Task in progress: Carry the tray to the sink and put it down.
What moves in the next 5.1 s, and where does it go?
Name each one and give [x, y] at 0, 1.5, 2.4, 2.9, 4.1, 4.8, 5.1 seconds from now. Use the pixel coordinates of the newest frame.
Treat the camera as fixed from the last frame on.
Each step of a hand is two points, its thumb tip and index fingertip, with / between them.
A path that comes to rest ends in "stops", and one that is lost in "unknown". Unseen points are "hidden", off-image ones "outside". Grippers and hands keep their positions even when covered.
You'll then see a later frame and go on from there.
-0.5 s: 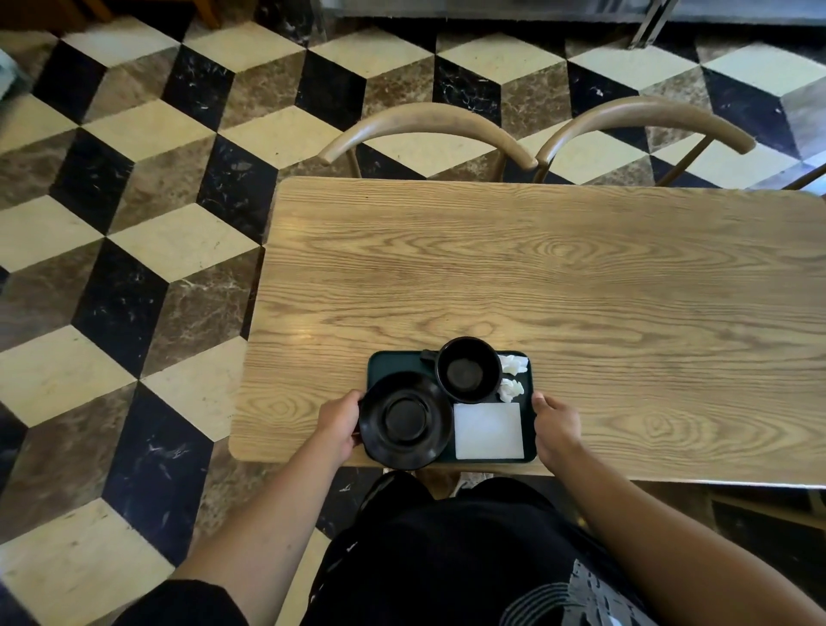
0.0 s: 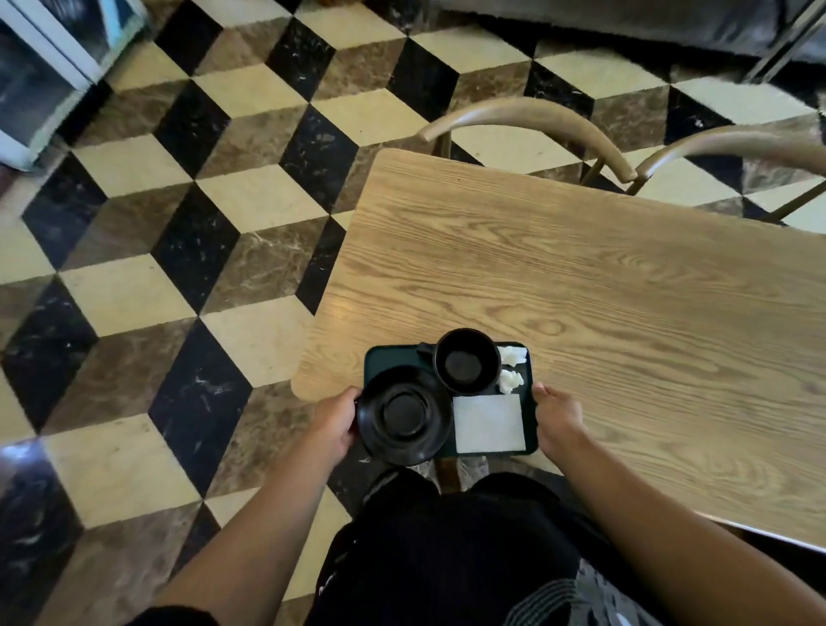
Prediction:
dark green tray with cup, saucer and napkins: [449, 400] [192, 487] [103, 365] [107, 247] [191, 50] outside outside
left hand: [361, 395]/[370, 401] [105, 579]/[111, 576] [19, 421]/[25, 418] [35, 278]/[29, 274] [136, 42]/[146, 53] outside outside
right hand: [533, 386]/[518, 392] [247, 404]/[241, 412] [167, 304]/[155, 312] [172, 213]/[158, 210] [241, 43]/[234, 45] outside outside

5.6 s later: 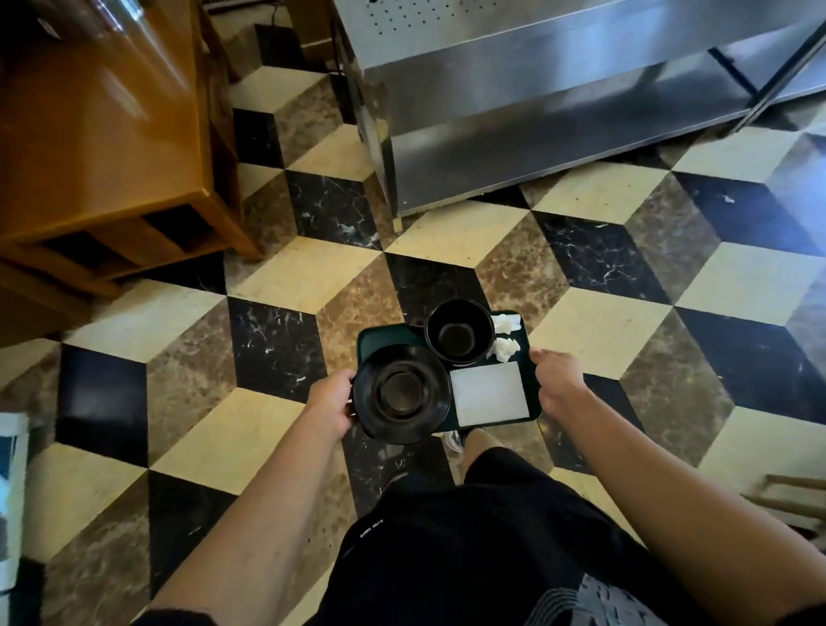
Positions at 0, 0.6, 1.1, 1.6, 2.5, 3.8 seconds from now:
dark green tray with cup, saucer and napkins: [447, 374] [463, 214] [461, 98] [452, 35] outside outside
left hand: [359, 371]/[367, 373] [382, 219]/[389, 225] [388, 100]/[395, 106] [386, 32]/[391, 36] outside outside/[408, 5]
right hand: [527, 349]/[517, 353] [535, 190]/[527, 188] [526, 81]/[519, 85] [512, 18]/[505, 25] outside outside

